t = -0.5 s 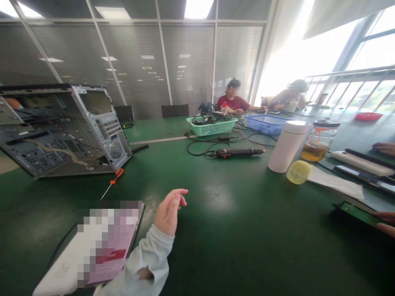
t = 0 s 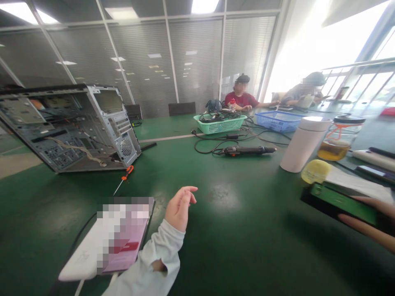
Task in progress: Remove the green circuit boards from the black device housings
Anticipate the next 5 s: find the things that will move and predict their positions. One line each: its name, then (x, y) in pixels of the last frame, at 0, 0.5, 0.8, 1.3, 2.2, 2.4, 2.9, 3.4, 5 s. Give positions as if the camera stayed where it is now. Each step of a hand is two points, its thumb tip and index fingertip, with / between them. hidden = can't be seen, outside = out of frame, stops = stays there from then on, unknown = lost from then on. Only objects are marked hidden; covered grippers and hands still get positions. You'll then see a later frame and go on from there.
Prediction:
green circuit board with display: hidden (209, 190) (211, 190) (212, 190) (212, 190) (215, 194) (215, 201) (215, 200) (183, 186)
black device housing: hidden (212, 194) (215, 194) (218, 199) (218, 194) (219, 196) (218, 203) (219, 202) (224, 202)
left hand: (189, 191)/(197, 191) (189, 193)/(187, 177) (203, 202)/(199, 182) (199, 196)/(200, 196) (203, 200)/(201, 189) (205, 206)/(203, 192) (204, 211)/(203, 199) (204, 206)/(202, 199) (176, 183)/(186, 191)

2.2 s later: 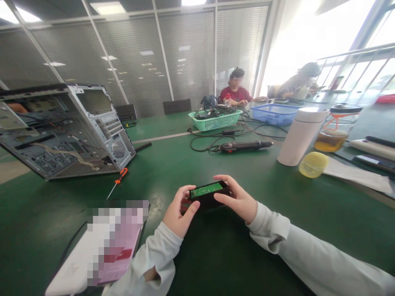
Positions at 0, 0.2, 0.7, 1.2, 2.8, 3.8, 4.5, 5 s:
green circuit board with display: (207, 190) (209, 195) (210, 201) (210, 200) (177, 188) (182, 190) (178, 188) (183, 183)
black device housing: (209, 197) (211, 199) (210, 206) (211, 205) (216, 204) (217, 190) (290, 203) (375, 218)
left hand: (197, 201)/(195, 190) (199, 208)/(197, 192) (199, 212)/(198, 200) (198, 208)/(197, 200) (169, 185)/(180, 192) (179, 190)/(189, 196) (170, 187)/(184, 193) (175, 188)/(180, 188)
right hand: (212, 196)/(214, 181) (211, 204)/(214, 187) (211, 212)/(212, 195) (210, 214)/(212, 193) (213, 201)/(216, 197) (217, 182)/(216, 194) unknown

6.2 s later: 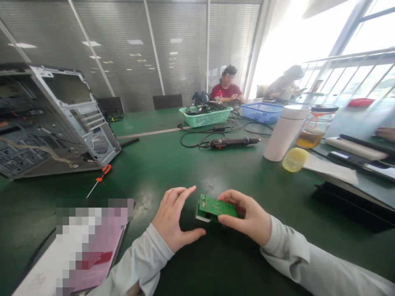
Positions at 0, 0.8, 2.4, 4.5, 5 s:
left hand: (201, 229)/(194, 188) (182, 206)/(192, 194) unknown

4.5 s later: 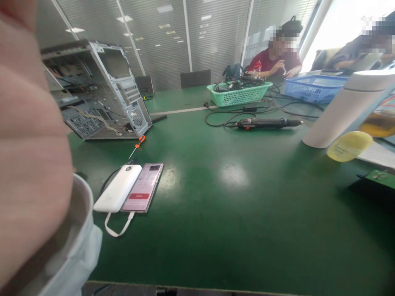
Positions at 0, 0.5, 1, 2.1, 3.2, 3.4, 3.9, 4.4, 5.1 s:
green circuit board with display: hidden hidden hidden (391, 178) (211, 162) (211, 163) hidden hidden (219, 166)
black device housing: (376, 195) (376, 195) (376, 195) (386, 185) (213, 165) (213, 168) (220, 180) (218, 175) (220, 172)

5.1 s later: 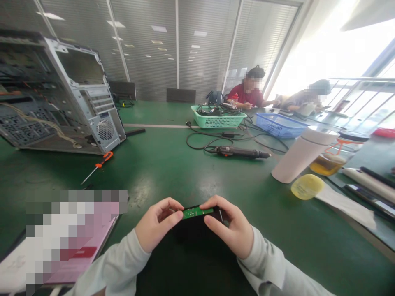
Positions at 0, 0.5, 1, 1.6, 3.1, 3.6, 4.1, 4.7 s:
green circuit board with display: (197, 212) (199, 215) (196, 212) (186, 218) (170, 196) (169, 195) (173, 198) (189, 223)
black device housing: (199, 222) (200, 223) (201, 224) (205, 237) hidden hidden (368, 260) (368, 260)
left hand: (186, 213)/(182, 214) (187, 218)/(182, 214) (181, 209)/(181, 206) (179, 210)/(181, 217) (163, 194)/(179, 201) (163, 192)/(179, 201) (167, 195)/(181, 204) (188, 226)/(187, 210)
right hand: (205, 216)/(202, 211) (203, 218)/(203, 213) (199, 221)/(201, 202) (202, 219)/(198, 203) unknown

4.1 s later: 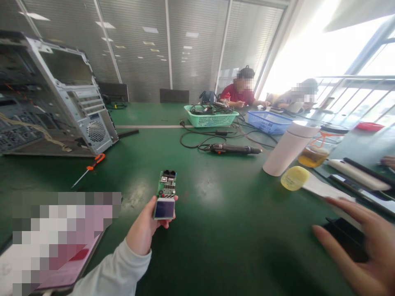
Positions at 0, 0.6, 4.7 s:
green circuit board with display: (166, 196) (181, 218) (224, 207)
black device housing: (349, 240) (349, 240) (228, 211)
left hand: (161, 193)/(174, 202) (181, 222)/(180, 206) (171, 223)/(175, 198)
right hand: (304, 225)/(307, 196) (185, 229)/(184, 201) (227, 223)/(226, 200)

